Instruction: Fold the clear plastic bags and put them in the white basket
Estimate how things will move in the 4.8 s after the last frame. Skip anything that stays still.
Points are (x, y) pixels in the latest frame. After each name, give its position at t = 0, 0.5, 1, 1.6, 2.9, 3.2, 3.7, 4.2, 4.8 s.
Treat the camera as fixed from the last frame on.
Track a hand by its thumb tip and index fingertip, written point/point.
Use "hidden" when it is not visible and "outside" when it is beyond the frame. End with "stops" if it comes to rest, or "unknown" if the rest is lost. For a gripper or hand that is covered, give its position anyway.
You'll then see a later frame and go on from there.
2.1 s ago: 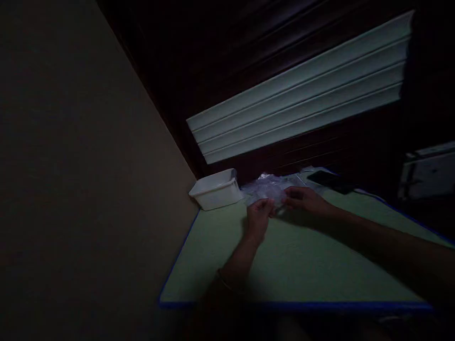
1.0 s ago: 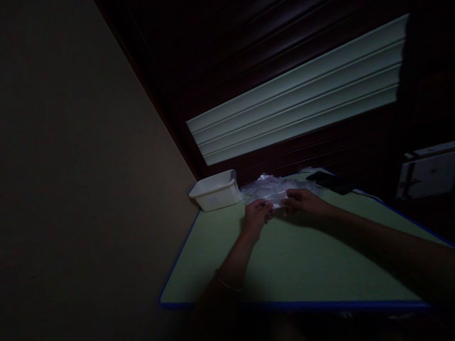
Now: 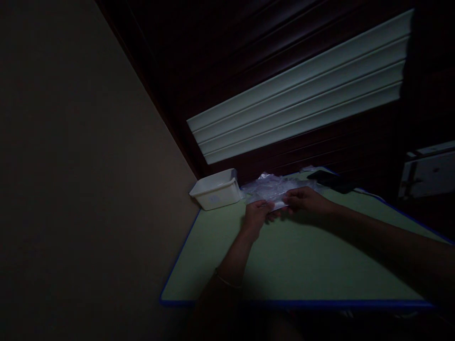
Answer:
right hand: (281, 200)/(288, 208) (281, 204)/(286, 213) (280, 204)/(282, 208) (282, 199)/(286, 208) (285, 200)/(288, 204) (286, 200)/(282, 198) (287, 195)/(285, 200) (285, 197)/(281, 193) (282, 200)/(285, 203)

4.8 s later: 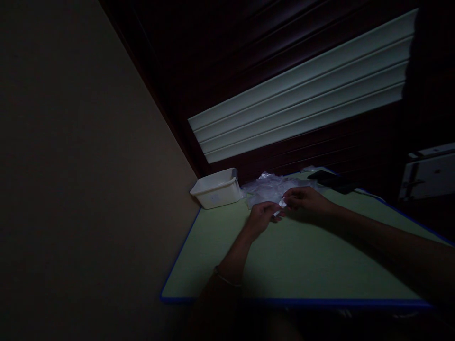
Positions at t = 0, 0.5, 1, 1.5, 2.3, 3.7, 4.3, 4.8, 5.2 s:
clear plastic bag: (281, 205) (283, 199) (280, 202) (284, 197) (283, 198) (285, 201) (288, 195) (284, 212) (284, 210)
left hand: (280, 204)/(282, 209) (277, 201)/(281, 201) (284, 207)/(286, 201) (285, 205)/(285, 200) (288, 211)/(290, 204) (283, 205)/(294, 207) (287, 210)/(299, 214) (273, 200)/(286, 200) (278, 203)/(291, 206)
right hand: (283, 199)/(286, 202) (286, 192)/(277, 180) (282, 201)/(270, 194) (290, 190)/(277, 180) (287, 191)/(274, 189) (292, 181)/(279, 191) (298, 174)/(283, 182) (287, 189)/(275, 200) (288, 186)/(275, 196)

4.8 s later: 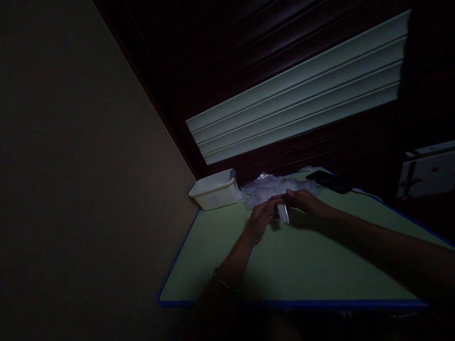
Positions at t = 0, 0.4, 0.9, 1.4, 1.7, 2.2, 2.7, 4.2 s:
clear plastic bag: (283, 213) (283, 211) (286, 199) (287, 212) (285, 215) (285, 207) stops
left hand: (272, 202)/(284, 200) (277, 204)/(290, 207) (283, 208)/(298, 215) (271, 201)/(286, 201) (277, 204)/(291, 207) (284, 208)/(297, 209) (285, 209)/(297, 206) (272, 202)/(292, 210)
right hand: (285, 190)/(274, 201) (286, 187)/(274, 197) (295, 176)/(281, 185) (287, 186)/(278, 200) (285, 189)/(274, 202) (288, 184)/(276, 198) (292, 179)/(277, 192) (291, 180)/(280, 196)

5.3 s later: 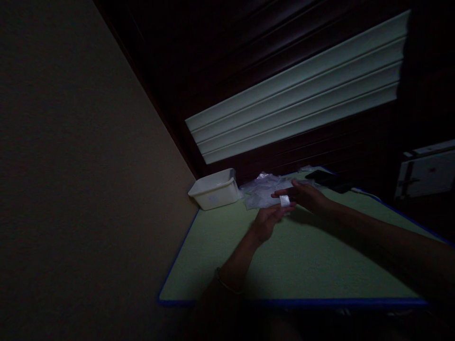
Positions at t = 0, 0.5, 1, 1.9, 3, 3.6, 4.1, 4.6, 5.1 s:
left hand: (284, 208)/(298, 209) (286, 209)/(300, 209) (289, 212)/(303, 217) (294, 213)/(296, 217) (292, 210)/(292, 214) (291, 209)/(291, 213) (291, 208)/(290, 215) (282, 204)/(277, 206) (282, 204)/(277, 205)
right hand: (290, 180)/(279, 195) (293, 176)/(279, 191) (296, 171)/(281, 186) (288, 185)/(275, 196) (286, 189)/(274, 198) (281, 201)/(285, 205) (281, 203)/(286, 209) (280, 205)/(284, 206) (281, 204)/(284, 203)

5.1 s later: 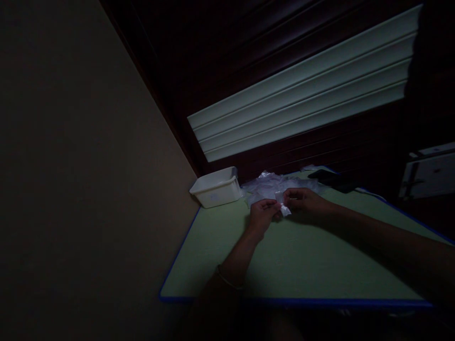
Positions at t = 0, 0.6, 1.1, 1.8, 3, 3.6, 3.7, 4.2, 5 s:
clear plastic bag: (283, 206) (284, 205) (283, 203) (282, 205) (281, 204) (276, 200) (275, 200) (280, 199) (283, 201)
left hand: (283, 203)/(279, 204) (281, 203)/(278, 202) (286, 207)/(286, 209) (288, 206)/(285, 208) (285, 204)/(283, 206) (282, 202)/(267, 198) (282, 202)/(266, 198) (277, 197)/(274, 196) (282, 201)/(291, 204)
right hand: (283, 203)/(285, 202) (284, 203)/(284, 203) (284, 197)/(282, 196) (281, 201)/(282, 206) (284, 200)/(271, 200) (282, 205)/(270, 204) (283, 204)/(271, 205) (288, 189)/(275, 195) (288, 186)/(271, 198)

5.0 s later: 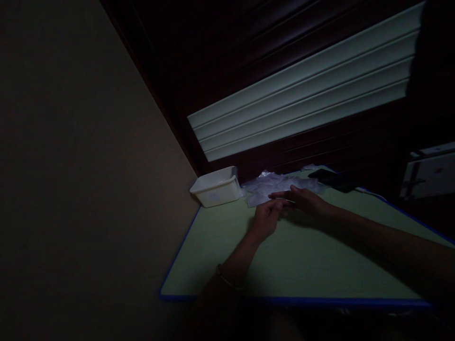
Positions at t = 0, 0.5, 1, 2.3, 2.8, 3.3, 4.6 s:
right hand: (288, 186)/(272, 197) (289, 186)/(272, 195) (288, 189)/(272, 199) (286, 195)/(273, 197) (286, 196)/(273, 197) (286, 195)/(273, 199) (286, 189)/(271, 196)

